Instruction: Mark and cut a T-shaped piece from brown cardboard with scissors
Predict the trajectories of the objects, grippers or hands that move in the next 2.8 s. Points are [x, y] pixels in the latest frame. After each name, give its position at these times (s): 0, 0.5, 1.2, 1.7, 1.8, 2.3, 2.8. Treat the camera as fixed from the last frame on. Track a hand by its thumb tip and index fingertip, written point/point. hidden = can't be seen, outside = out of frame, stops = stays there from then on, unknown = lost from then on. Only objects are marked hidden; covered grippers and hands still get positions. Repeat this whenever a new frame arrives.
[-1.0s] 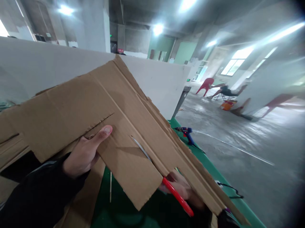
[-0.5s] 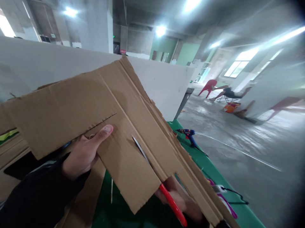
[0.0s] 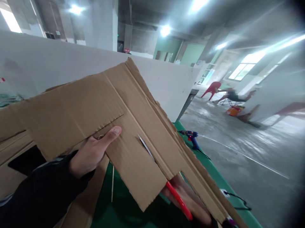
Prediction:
left hand: [122, 130]/[119, 127] [123, 129]/[119, 126] [124, 129]/[121, 127] [123, 132]/[122, 129] [124, 132]/[121, 129] [135, 153]/[140, 151] [149, 173]/[151, 162]

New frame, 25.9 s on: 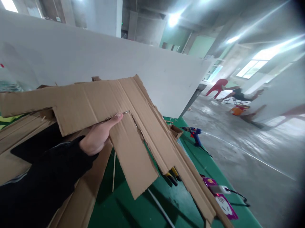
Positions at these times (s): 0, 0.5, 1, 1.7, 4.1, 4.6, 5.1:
large brown cardboard sheet: [134, 103] [149, 123] [167, 127] [168, 134] stops
red and yellow handled scissors: hidden [204, 185] [199, 166] [199, 172] hidden [170, 164] [166, 159]
rectangular brown cardboard piece: [133, 155] [133, 174] [133, 182] [142, 177] [133, 144] [135, 148] [131, 128]
left hand: [123, 112]/[122, 108] [138, 130]/[137, 123] [144, 139]/[152, 143] [139, 129]/[147, 130] [139, 132]/[133, 126] [137, 128]/[133, 127] [138, 130]/[136, 118]

